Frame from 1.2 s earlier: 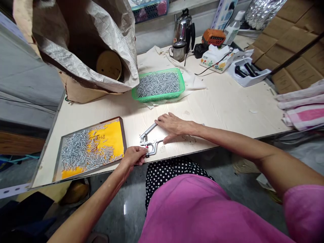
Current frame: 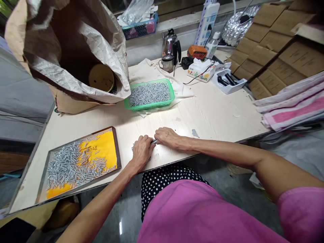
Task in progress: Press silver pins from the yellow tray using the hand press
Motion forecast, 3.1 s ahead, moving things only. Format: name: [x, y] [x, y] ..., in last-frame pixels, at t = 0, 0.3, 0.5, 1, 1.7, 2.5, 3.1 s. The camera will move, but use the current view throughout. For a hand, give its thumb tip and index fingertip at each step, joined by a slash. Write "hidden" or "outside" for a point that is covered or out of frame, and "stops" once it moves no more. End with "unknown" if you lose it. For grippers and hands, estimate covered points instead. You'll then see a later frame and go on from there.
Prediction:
silver hand press pliers: [152, 142] [142, 144] [141, 146] stops
left hand: [154, 143]/[152, 141] [158, 148]/[155, 137] [166, 155]/[163, 143] [170, 171]/[168, 164] [95, 154]/[99, 156] [141, 155]/[136, 162] [142, 155]/[134, 162]
right hand: [155, 142]/[156, 139] [156, 138]/[152, 130] [153, 128]/[153, 126] [139, 160]/[141, 158] [141, 102]/[137, 97] [154, 147]/[152, 148] [153, 147]/[152, 148]

